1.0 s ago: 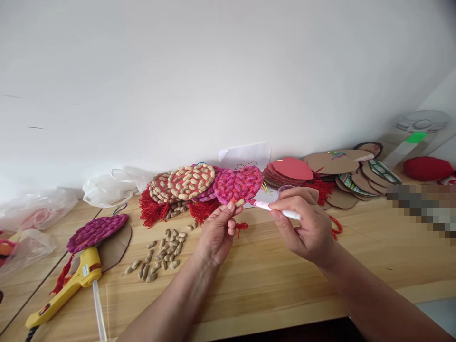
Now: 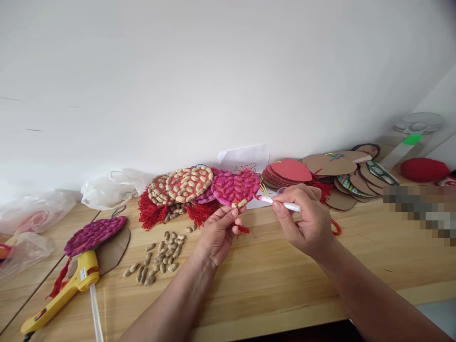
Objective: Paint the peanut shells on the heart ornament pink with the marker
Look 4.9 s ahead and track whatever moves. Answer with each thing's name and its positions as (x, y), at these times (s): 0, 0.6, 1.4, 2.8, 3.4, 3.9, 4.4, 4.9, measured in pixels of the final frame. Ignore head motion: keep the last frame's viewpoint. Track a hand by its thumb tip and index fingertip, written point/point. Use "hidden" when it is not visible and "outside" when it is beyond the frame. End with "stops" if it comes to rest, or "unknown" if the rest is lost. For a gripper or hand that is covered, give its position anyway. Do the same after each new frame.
white marker with pink tip: (278, 202) (289, 196) (300, 190) (309, 188) (279, 214) (283, 207) (279, 211) (280, 211)
left hand: (239, 209)/(235, 208) (244, 212)/(239, 209) (252, 217)/(246, 213) (252, 216)/(247, 214) (251, 215)/(245, 213) (251, 215)/(245, 212) (251, 215)/(245, 215) (250, 215)/(244, 217)

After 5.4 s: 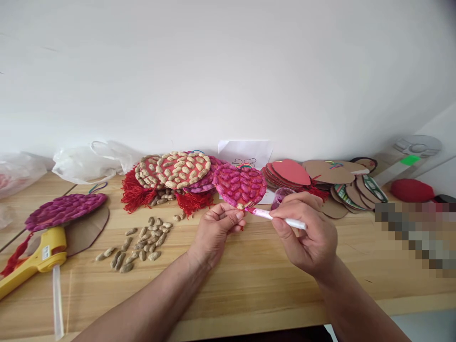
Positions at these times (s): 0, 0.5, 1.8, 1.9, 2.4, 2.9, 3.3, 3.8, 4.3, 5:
white marker with pink tip: (277, 218) (279, 216) (280, 213) (279, 212) (286, 209) (284, 212) (282, 214) (285, 210) stops
right hand: (277, 217)/(275, 217) (277, 218)/(276, 218) (280, 215)/(278, 214) (280, 215)/(278, 214) (283, 212)/(281, 211) (284, 214)/(281, 213) (282, 216)/(280, 215) (282, 213)/(281, 212) (287, 211)/(286, 211) (283, 212)/(283, 213)

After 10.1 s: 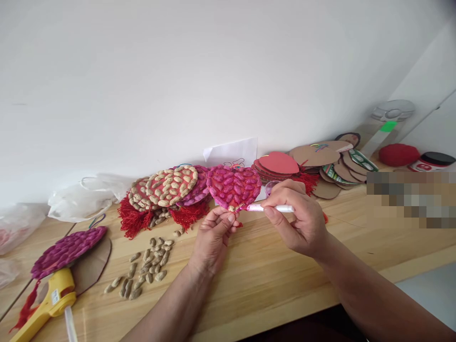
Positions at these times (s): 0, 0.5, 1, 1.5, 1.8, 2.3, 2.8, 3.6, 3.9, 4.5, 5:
white marker with pink tip: (267, 208) (271, 202) (267, 208) (270, 205) (266, 207) (267, 205) (266, 208) (265, 205) (266, 202) (264, 201) (261, 200)
right hand: (268, 206)/(267, 208) (269, 205)/(269, 208) (268, 209)/(266, 211) (268, 207)/(267, 209) (264, 210)/(264, 211) (265, 209)/(264, 209) (266, 206)/(265, 209) (266, 200)/(268, 206) (267, 197)/(269, 204) (267, 199)/(267, 205) (262, 201)/(260, 203)

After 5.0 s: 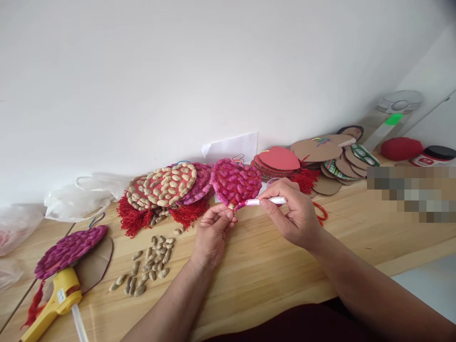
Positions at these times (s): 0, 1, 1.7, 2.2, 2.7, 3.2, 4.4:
pink peanut-shell heart ornament: (235, 181) (240, 189) stops
white marker with pink tip: (262, 201) (255, 205) (257, 207) (281, 193) (284, 187) (292, 182) (254, 208)
right hand: (263, 202)/(261, 204) (255, 204)/(255, 207) (254, 205)/(255, 209) (277, 190)/(277, 194) (280, 182)/(284, 185) (290, 175)/(292, 181) (254, 207)/(253, 210)

